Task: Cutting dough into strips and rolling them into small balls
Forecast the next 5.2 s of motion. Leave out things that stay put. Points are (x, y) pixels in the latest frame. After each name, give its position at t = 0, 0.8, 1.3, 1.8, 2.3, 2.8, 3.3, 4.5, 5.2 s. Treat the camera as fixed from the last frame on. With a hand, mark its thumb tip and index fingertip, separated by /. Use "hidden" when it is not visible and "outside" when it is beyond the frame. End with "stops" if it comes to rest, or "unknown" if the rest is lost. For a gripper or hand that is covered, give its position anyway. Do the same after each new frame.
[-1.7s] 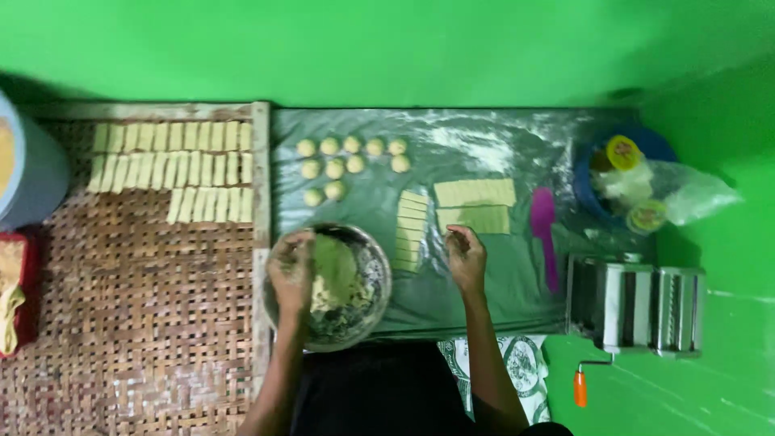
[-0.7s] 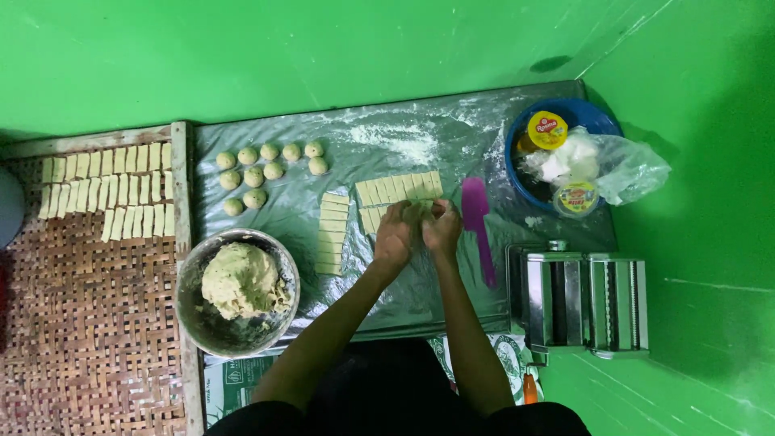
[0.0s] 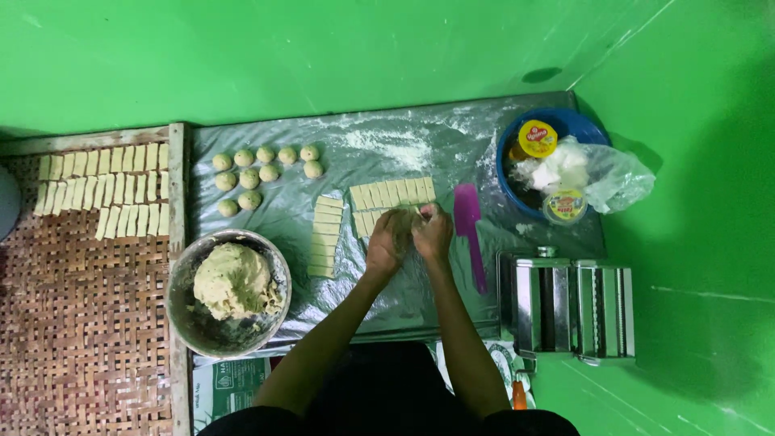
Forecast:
pale dough strip: (397, 223) (356, 250) (214, 261) (66, 279) (38, 239) (25, 236) (26, 234) (55, 218) (59, 229)
pale dough strip: (419, 214) (380, 244) (218, 260) (89, 261) (78, 221) (69, 217) (70, 227) stops
left hand: (417, 236)/(409, 214) (368, 241)/(376, 233) (226, 265)/(232, 262) (101, 270)/(98, 269) (70, 230)/(67, 239) (55, 228)/(55, 236) (41, 238)/(50, 234) (48, 232)/(47, 230) (63, 242)/(65, 239)
right hand: (416, 215)/(421, 214) (370, 250)/(375, 244) (219, 269)/(221, 257) (92, 259)/(97, 246) (100, 209)/(99, 207) (94, 207)/(91, 204) (61, 204)/(54, 201) (84, 207)/(80, 204) (172, 206)/(180, 202)

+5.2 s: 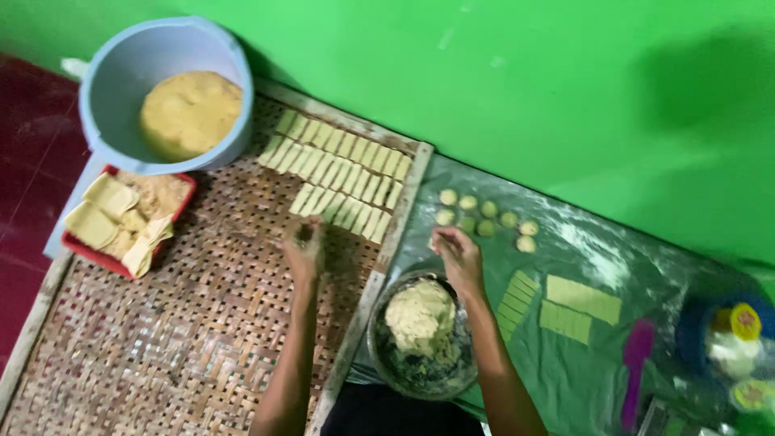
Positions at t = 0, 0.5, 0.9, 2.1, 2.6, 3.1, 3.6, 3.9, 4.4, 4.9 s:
pale dough strip: (585, 329) (585, 329) (583, 320) (580, 335) (557, 343) (553, 342) (540, 334) (484, 311) (336, 274) (264, 212)
pale dough strip: (576, 326) (576, 326) (576, 326) (576, 326) (576, 326) (573, 311) (595, 320) (557, 326) (366, 275) (280, 206)
left hand: (318, 225)/(318, 221) (494, 320)/(498, 313) (548, 354)/(541, 341) (585, 344)/(572, 324) (561, 343)/(558, 340) (556, 339)/(558, 334) (534, 325)/(539, 323) (495, 320)/(486, 313) (358, 284)/(341, 271) (277, 216)/(268, 209)
right hand: (435, 236)/(434, 232) (550, 328)/(549, 322) (577, 326)/(584, 321) (578, 340)/(578, 325) (577, 319)/(577, 312) (569, 304)/(571, 301) (600, 318)/(600, 313) (563, 322)/(558, 311) (372, 265)/(372, 256) (276, 200)/(276, 198)

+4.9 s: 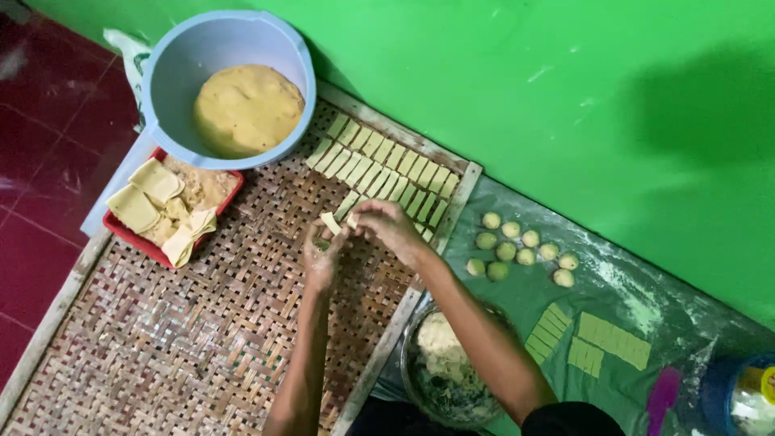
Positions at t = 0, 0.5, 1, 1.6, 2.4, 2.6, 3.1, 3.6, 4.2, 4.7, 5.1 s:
pale dough strip: (331, 223) (309, 212) (311, 212) (325, 204) (329, 196) stops
pale dough strip: (352, 222) (334, 205) stops
left hand: (343, 229)/(332, 220) (330, 213)/(312, 211) (331, 210)/(312, 209) (322, 210)/(325, 211) (323, 204)/(322, 201) (324, 204)/(323, 200) (322, 208)/(316, 205) (313, 222)/(310, 220) (383, 376)/(379, 363) (381, 398)/(383, 377) (435, 393)/(416, 386)
right hand: (352, 216)/(349, 212) (345, 194)/(343, 190) (342, 192)/(342, 187) (349, 187)/(345, 182) (337, 192)/(336, 190) (336, 190)/(334, 185) (356, 182)/(351, 175) (526, 282)/(524, 278) (575, 362)/(575, 351) (596, 393)/(590, 380) (595, 385)/(599, 374)

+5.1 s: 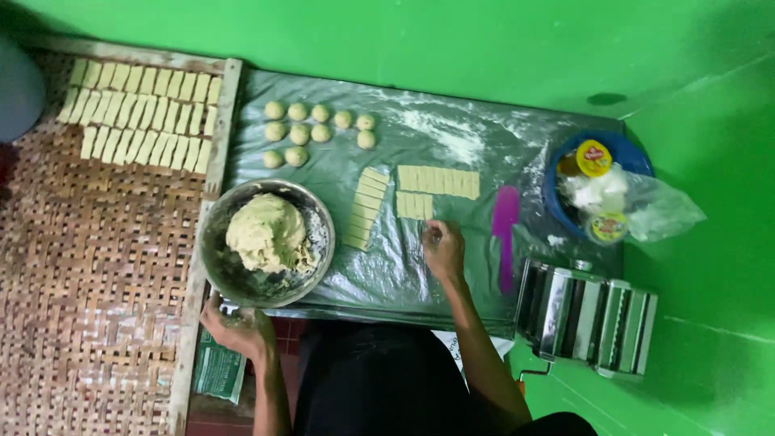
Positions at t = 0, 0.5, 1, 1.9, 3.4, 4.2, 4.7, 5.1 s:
pale dough strip: (427, 207) (429, 214) (428, 210) hidden hidden hidden hidden (28, 148)
pale dough strip: (419, 206) (419, 206) (419, 206) (437, 213) (61, 168) outside outside outside
left hand: (248, 292)/(218, 290) (296, 273)/(293, 259) (412, 228)/(416, 213) (421, 211)/(421, 202) (106, 193)/(118, 199) (44, 152)/(56, 156) (32, 163)/(32, 161) (16, 149)/(14, 150)
right hand: (428, 237)/(428, 225) (427, 211)/(434, 201) (426, 210)/(430, 205) (431, 215)/(435, 204) (129, 171)/(136, 164) (65, 129)/(64, 128) (48, 117)/(50, 113) (49, 144)/(52, 143)

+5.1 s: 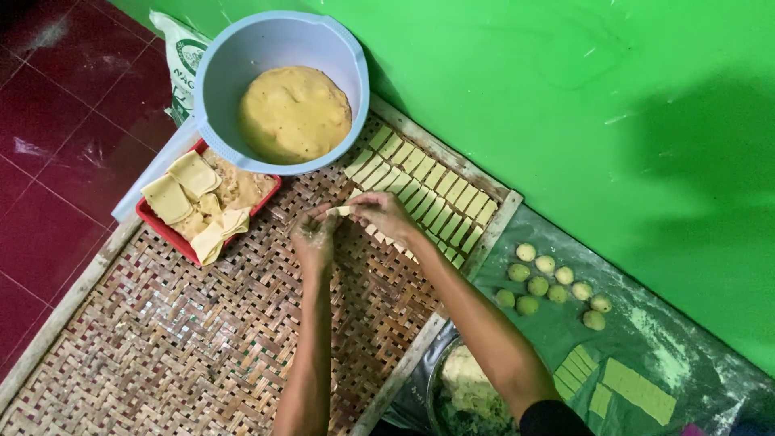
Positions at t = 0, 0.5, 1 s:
pale dough strip: (340, 211) (342, 195) (345, 194)
right hand: (350, 209)/(348, 205) (346, 188)/(343, 186) (358, 184)/(355, 181)

